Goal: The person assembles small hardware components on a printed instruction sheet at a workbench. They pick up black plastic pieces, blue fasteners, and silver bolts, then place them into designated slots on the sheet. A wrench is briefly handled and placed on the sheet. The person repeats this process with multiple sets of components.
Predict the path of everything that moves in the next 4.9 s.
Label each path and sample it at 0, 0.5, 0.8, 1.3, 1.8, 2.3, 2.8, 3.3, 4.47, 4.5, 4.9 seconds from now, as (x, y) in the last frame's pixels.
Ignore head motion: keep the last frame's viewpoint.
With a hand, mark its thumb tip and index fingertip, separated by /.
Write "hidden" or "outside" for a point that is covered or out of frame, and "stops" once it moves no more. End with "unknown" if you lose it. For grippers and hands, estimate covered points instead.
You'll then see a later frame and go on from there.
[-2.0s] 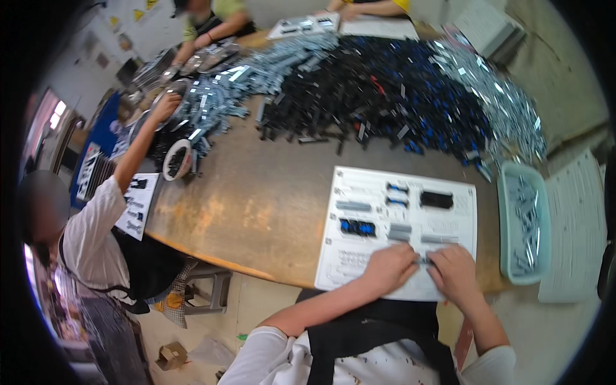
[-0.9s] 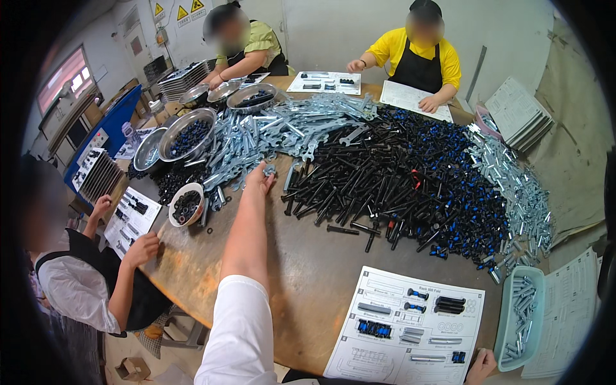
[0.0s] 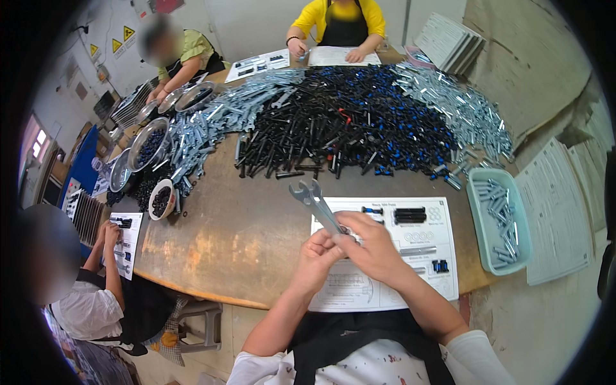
printed instruction sheet: (387, 250) (387, 250) (387, 250) (387, 250) (387, 250) (387, 250) (380, 251) (379, 250) (259, 273) (253, 273) (220, 269)
silver wrench: (322, 212) (337, 239) (341, 244) (411, 294) (408, 293) (229, 301) stops
left hand: (343, 244)/(345, 232) (336, 252)/(333, 226) (338, 252)/(340, 237) (380, 302)/(381, 288) (396, 305)/(393, 289) (336, 299)/(333, 287) (320, 311)/(318, 302) (316, 306)/(316, 301) (197, 320)/(204, 312) (193, 320)/(200, 312) (162, 312)/(166, 303)
right hand: (338, 239)/(339, 220) (360, 251)/(351, 233) (363, 261)/(356, 240) (433, 296)/(432, 287) (431, 295)/(429, 287) (451, 201)/(446, 192) (452, 199)/(455, 196) (453, 191)/(455, 194) (332, 206)/(326, 208) (325, 206)/(319, 209) (265, 214)/(268, 213)

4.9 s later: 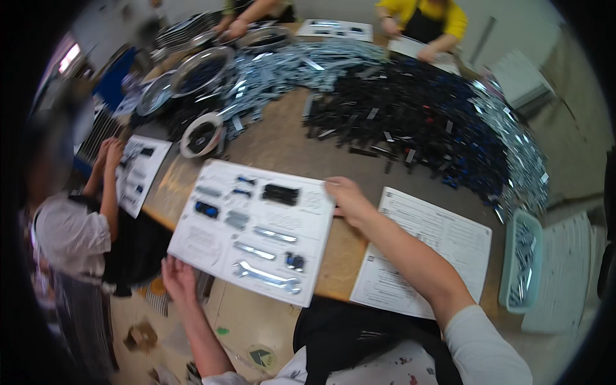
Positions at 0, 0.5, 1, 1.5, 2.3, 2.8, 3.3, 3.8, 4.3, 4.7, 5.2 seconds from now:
long black bolt: hidden hidden hidden hidden (384, 159) (460, 233) (456, 240) (457, 241) (457, 241) (458, 240) (462, 239)
long black bolt: hidden hidden hidden hidden (499, 223) (481, 244) (481, 238) (484, 237) (484, 237) (477, 236) (475, 236)
long black bolt: hidden hidden hidden hidden hidden (435, 193) (435, 193) (478, 216) (462, 225) (462, 230) (468, 233)
long black bolt: hidden hidden hidden hidden hidden hidden hidden (487, 237) (463, 225) (463, 227) (467, 231)
left hand: (164, 260)/(171, 251) (157, 244)/(162, 236) (406, 174)/(399, 167) (395, 173)/(386, 165) (382, 166)/(373, 160) (454, 233)/(455, 229) (446, 215)/(442, 206) (466, 204)/(467, 203) (449, 232)/(451, 219) (448, 240)/(455, 218) (455, 242)/(460, 225)
right hand: (322, 184)/(322, 182) (388, 187)/(391, 173) (438, 170)/(438, 167) (413, 168)/(416, 162) (474, 219)/(476, 221) (470, 249)/(473, 247) (461, 248)/(463, 240) (481, 237)/(485, 227) (462, 228)/(460, 224) (464, 227)/(459, 225) (459, 255)/(475, 234)

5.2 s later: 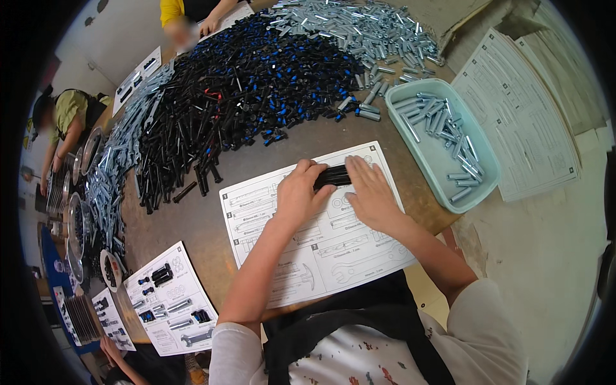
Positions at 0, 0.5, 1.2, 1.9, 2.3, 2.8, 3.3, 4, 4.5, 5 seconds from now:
short black and blue bolt: hidden hidden hidden hidden hidden hidden (313, 142) (385, 223) stops
short black and blue bolt: hidden hidden hidden hidden hidden hidden (335, 140) (390, 218) (392, 228) (392, 228)
short black and blue bolt: hidden hidden hidden hidden hidden hidden hidden hidden (344, 119) (357, 119)
left hand: (331, 188)/(324, 167) (329, 190)/(318, 169) (324, 195)/(315, 173) (330, 196)/(315, 171) (300, 176)/(304, 171) (306, 177)/(309, 173) (318, 146)/(307, 141) (390, 239)/(393, 234) (327, 145)/(314, 136) (321, 133)/(318, 130)
right hand: (352, 193)/(353, 159) (352, 180)/(347, 142) (352, 181)/(350, 142) (370, 168)/(378, 137) (346, 109)/(351, 89) (314, 127)/(312, 111) (342, 146)/(338, 137) (392, 224)/(386, 216) (347, 126)/(346, 119) (358, 121)/(355, 115)

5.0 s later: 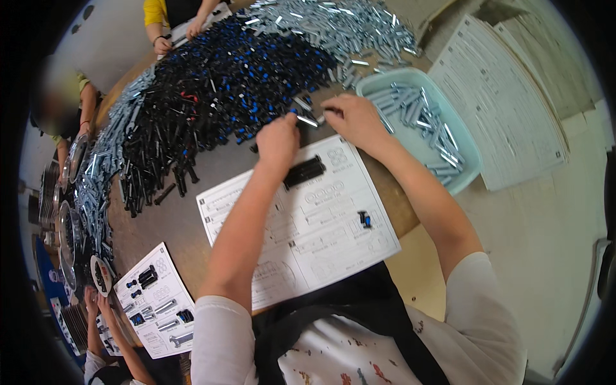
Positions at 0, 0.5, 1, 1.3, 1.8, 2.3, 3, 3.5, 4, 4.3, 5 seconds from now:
short black and blue bolt: (325, 112) (389, 153) (354, 210) (356, 214) (359, 220) (358, 218) (359, 223) stops
left hand: (294, 129)/(291, 125) (304, 135)/(300, 129) (359, 232)/(359, 226) (357, 235)/(353, 231) (361, 234)/(355, 201) (364, 231)/(356, 200) (222, 262)/(208, 249) (269, 148)/(261, 141) (255, 191)/(252, 187) (260, 191)/(258, 186) (255, 161)/(250, 148)
right hand: (329, 114)/(326, 108) (390, 155)/(388, 144) (355, 203)/(354, 203) (354, 215)/(354, 215) (373, 231)/(365, 211) (375, 225)/(367, 209) (377, 214)/(374, 185) (277, 137)/(271, 135) (277, 180)/(275, 174) (272, 184)/(272, 181) (279, 134)/(278, 127)

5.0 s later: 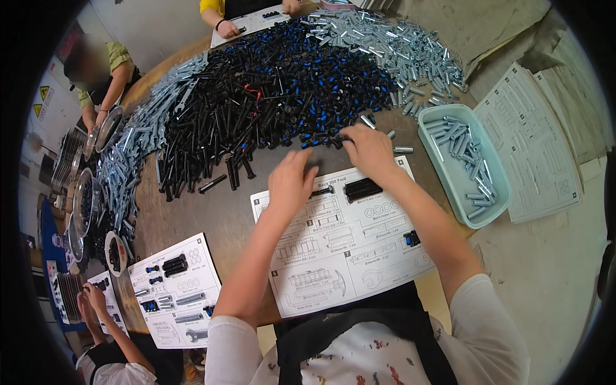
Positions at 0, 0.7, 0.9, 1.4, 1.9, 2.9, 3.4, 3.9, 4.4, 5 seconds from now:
short black and blue bolt: (342, 140) (328, 214) (329, 216) (330, 206) stops
short black and blue bolt: hidden hidden hidden hidden hidden (327, 211) (304, 245) stops
short black and blue bolt: hidden hidden hidden hidden hidden hidden hidden (327, 168) (303, 248) (302, 247)
short black and blue bolt: hidden hidden hidden hidden hidden hidden hidden (349, 146) (308, 212) (303, 227)
left hand: (317, 168)/(313, 155) (317, 218)/(313, 211) (317, 218)/(314, 212) (318, 214)/(316, 208) (307, 184)/(303, 179) (307, 246)/(308, 239) (311, 256)/(310, 250) (323, 170)/(324, 165) (302, 254)/(301, 247) (299, 247)/(297, 240)
right hand: (343, 147)/(341, 139) (334, 210)/(337, 205) (337, 216)/(337, 210) (336, 206)/(338, 204) (361, 132)/(372, 126) (335, 214)/(327, 204) (315, 243)/(305, 243) (349, 145)/(351, 144) (313, 213)/(314, 210) (309, 211)/(310, 208)

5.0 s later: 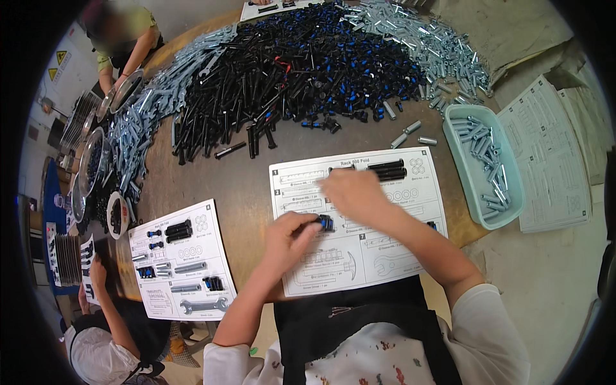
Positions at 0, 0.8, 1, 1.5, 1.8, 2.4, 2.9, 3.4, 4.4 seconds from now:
short black and blue bolt: (322, 202) (312, 221) (312, 221) (312, 221) (312, 221) (312, 221) (308, 223) (313, 222) (313, 222)
short black and blue bolt: hidden (303, 204) (308, 227) (307, 223) (307, 223) (307, 223) (304, 222) (308, 222) (310, 222)
short black and blue bolt: hidden (334, 164) (308, 223) (302, 221) (302, 221) (302, 221) (299, 222) (303, 224) (305, 224)
short black and blue bolt: hidden hidden hidden hidden (321, 128) (296, 223) (296, 224) (299, 225) (301, 225)
short black and blue bolt: hidden hidden hidden hidden (328, 126) (296, 189) (292, 223) (294, 228) (297, 227)
left hand: (314, 223)/(313, 216) (299, 208)/(301, 199) (302, 235)/(306, 227) (301, 194)/(303, 186) (323, 133)/(318, 123) (295, 229)/(295, 224) (304, 233)/(294, 211) (308, 233)/(303, 215) (311, 234)/(306, 214)
right hand: (329, 188)/(329, 185) (334, 157)/(336, 157) (305, 209)/(308, 208) (334, 144)/(326, 138) (341, 132)/(330, 122) (301, 188)/(303, 185) (322, 228)/(320, 207) (323, 231)/(319, 215) (325, 230)/(320, 213)

